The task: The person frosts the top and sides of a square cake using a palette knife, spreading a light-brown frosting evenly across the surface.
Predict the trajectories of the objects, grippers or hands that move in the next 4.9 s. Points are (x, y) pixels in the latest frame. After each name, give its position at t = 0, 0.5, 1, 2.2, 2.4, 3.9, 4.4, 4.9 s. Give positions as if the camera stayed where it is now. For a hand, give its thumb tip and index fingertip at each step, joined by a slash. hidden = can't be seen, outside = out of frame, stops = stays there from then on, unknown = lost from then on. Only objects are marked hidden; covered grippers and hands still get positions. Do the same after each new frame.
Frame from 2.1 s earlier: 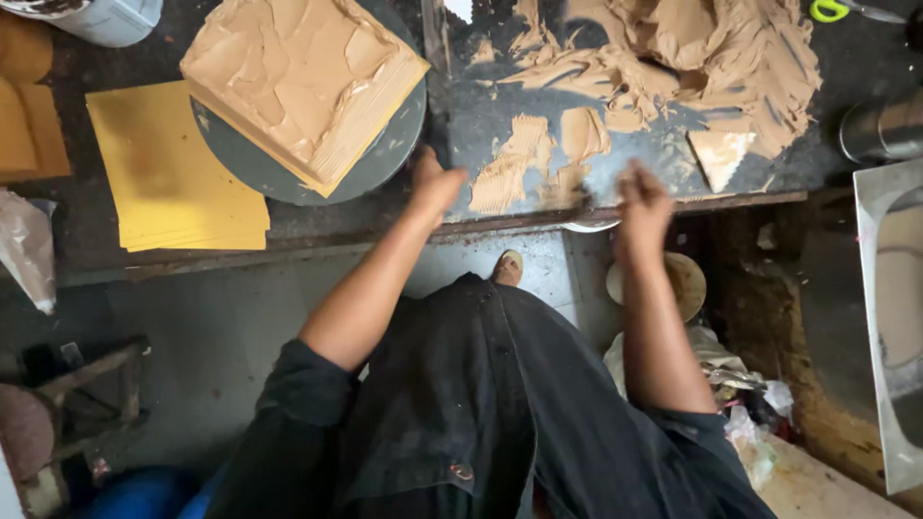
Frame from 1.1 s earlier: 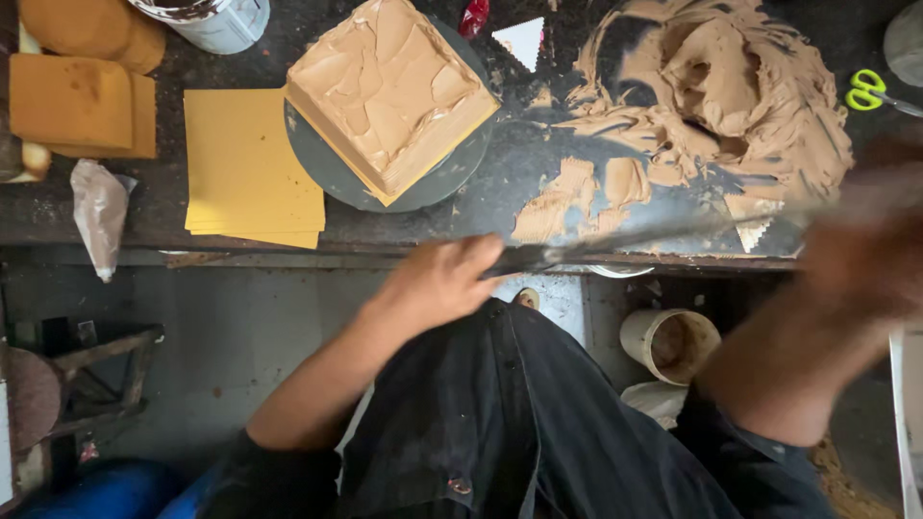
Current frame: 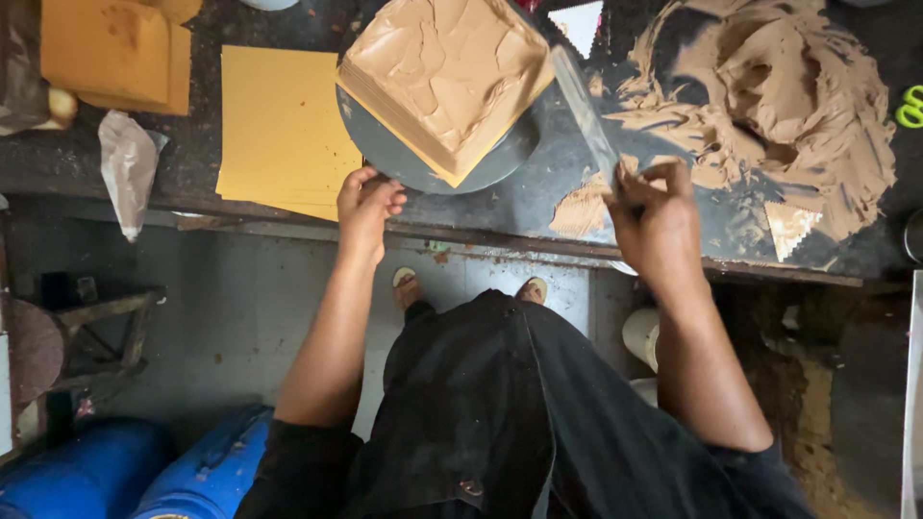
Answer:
long palette knife with black handle: (601, 147) (538, 112) (576, 119) (641, 139) (627, 137) (541, 98) (562, 109) (583, 120)
square frosted cake on yellow board: (447, 75) (452, 76) (449, 96) (442, 88) (436, 95) (442, 81) stops
round gray cake turntable: (440, 98) (444, 99) (443, 117) (444, 101) (445, 107) (447, 92) stops
left hand: (391, 182)/(379, 169) (415, 191)/(402, 176) (542, 234)/(547, 220) (320, 169)/(380, 156) (333, 175)/(388, 158) (505, 242)/(514, 227) (561, 273)/(535, 265) (512, 230)/(491, 221)
right hand: (610, 198)/(620, 180) (557, 162)/(562, 138) (578, 177)/(574, 173) (610, 194)/(643, 140) (608, 203)/(634, 156) (537, 130)/(528, 123) (846, 185)/(866, 179) (561, 178)/(582, 143)

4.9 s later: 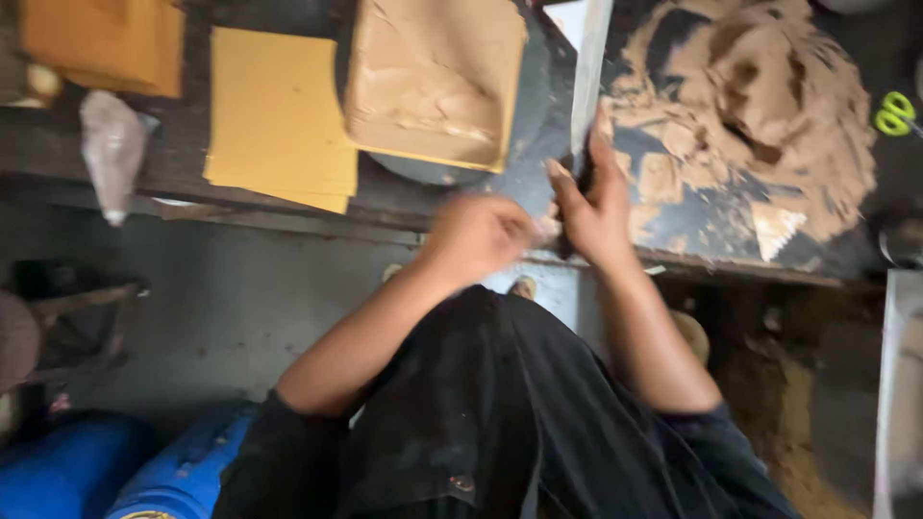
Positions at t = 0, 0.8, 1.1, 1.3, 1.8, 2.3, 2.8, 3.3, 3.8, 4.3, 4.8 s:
long palette knife with black handle: (583, 115) (576, 120) (558, 112) (529, 116) (551, 110) (632, 109) (611, 111) (588, 130) (523, 112) (621, 78) (614, 113)
square frosted cake on yellow board: (437, 72) (448, 82) (447, 80) (449, 81) (439, 68) (439, 68) (439, 68) (454, 71) stops
left hand: (509, 224)/(488, 215) (350, 164)/(402, 156) (352, 164)/(404, 157) (353, 167)/(408, 158) (517, 237)/(520, 225) (520, 231)/(503, 229) (354, 125)/(326, 112) (355, 152)/(380, 148) (367, 158)/(405, 160) (548, 219)/(546, 206) (527, 223)/(514, 222)
right hand: (559, 173)/(581, 138) (574, 171)/(587, 139) (562, 168)/(573, 128) (536, 168)/(542, 131) (546, 143)/(534, 131) (707, 188)/(706, 181) (587, 170)/(601, 165) (580, 182)/(598, 172) (524, 165)/(534, 150) (611, 140)/(609, 137) (614, 194)/(616, 167)

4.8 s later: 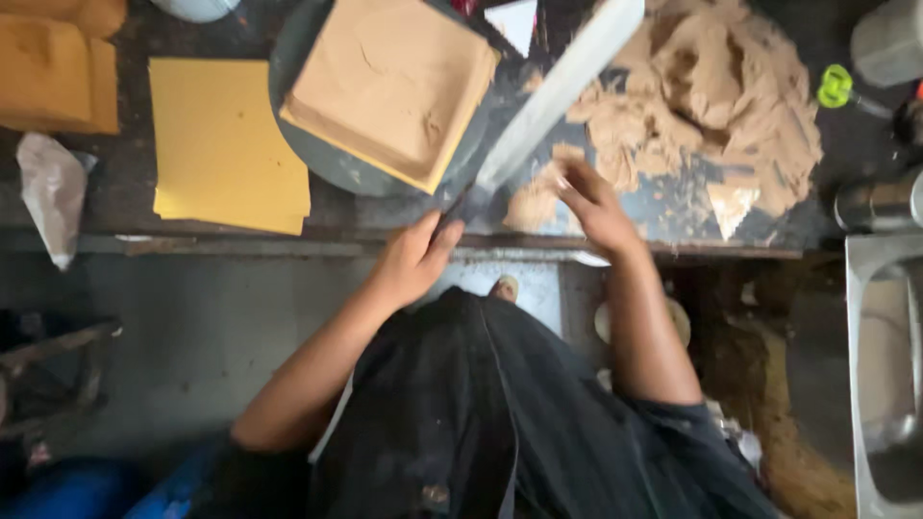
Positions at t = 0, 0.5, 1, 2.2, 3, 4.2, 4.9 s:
long palette knife with black handle: (537, 118) (518, 124) (485, 84) (445, 122) (510, 111) (454, 109) (439, 131)
square frosted cake on yellow board: (391, 84) (384, 88) (378, 78) (327, 80) (327, 80) (357, 99) (376, 92)
round gray cake turntable: (379, 95) (376, 101) (376, 96) (331, 99) (331, 99) (361, 103) (366, 94)
left hand: (468, 230)/(457, 231) (238, 162)/(309, 155) (326, 180)/(339, 178) (449, 224)/(471, 219) (412, 196)/(409, 188) (318, 188)/(337, 179) (426, 250)/(444, 232)
right hand: (553, 193)/(553, 168) (516, 179)/(535, 153) (496, 124)/(505, 113) (465, 157)/(463, 164) (484, 171)/(506, 125) (476, 162)/(479, 129) (438, 170)/(428, 170)

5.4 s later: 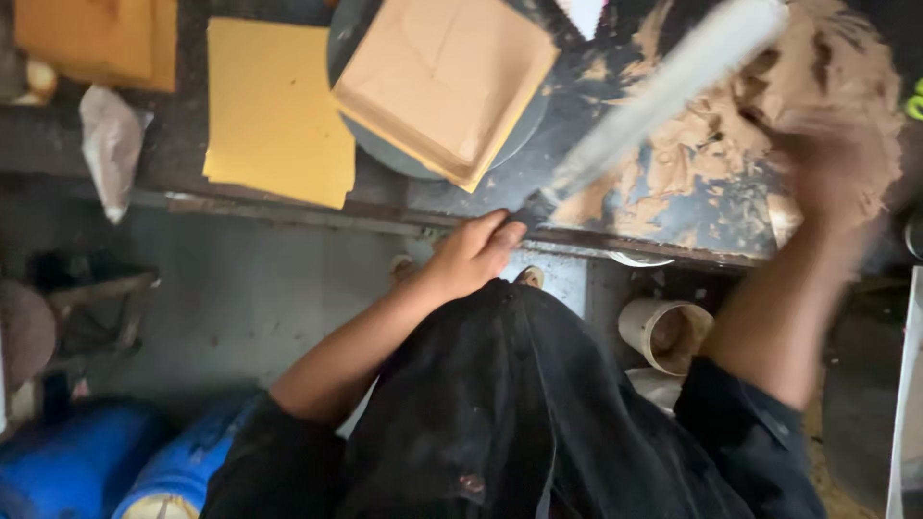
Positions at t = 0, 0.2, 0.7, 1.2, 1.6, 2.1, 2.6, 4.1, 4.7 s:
long palette knife with black handle: (635, 123) (580, 128) (586, 107) (543, 98) (528, 100) (461, 153) (645, 114) (580, 100) (524, 95)
square frosted cake on yellow board: (444, 78) (444, 78) (450, 77) (450, 80) (443, 85) (451, 78) (450, 76) (432, 79) (425, 82)
left hand: (524, 228)/(514, 239) (532, 203)/(524, 212) (319, 121)/(339, 123) (373, 159)/(369, 141) (374, 163)/(367, 145) (383, 166)/(383, 152) (548, 229)/(545, 235) (343, 151)/(385, 144) (381, 168)/(401, 156)
right hand: (743, 192)/(737, 181) (622, 177)/(619, 152) (583, 156)/(595, 118) (549, 144)/(556, 105) (535, 152)/(539, 115) (502, 197)/(493, 170) (608, 173)/(611, 170) (579, 156)/(595, 118) (533, 152)/(542, 114)

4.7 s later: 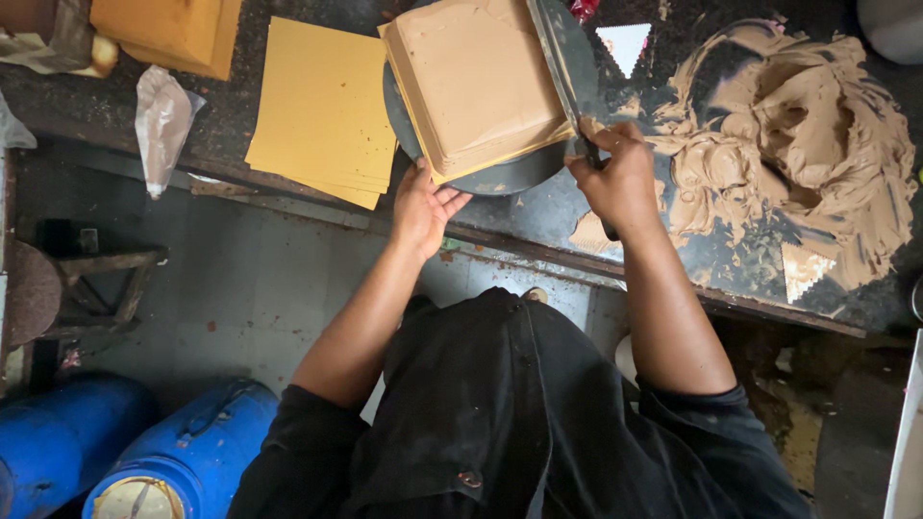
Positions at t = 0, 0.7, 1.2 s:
long palette knife with black handle: (570, 104) (495, 181) (716, 210)
square frosted cake on yellow board: (479, 81) (497, 72) (497, 72)
round gray cake turntable: (490, 92) (506, 78) (506, 78)
left hand: (420, 161)/(440, 152) (423, 169)/(455, 164) (597, 265)/(577, 259)
right hand: (572, 160)/(586, 124) (511, 200)/(502, 170) (727, 186)/(735, 185)

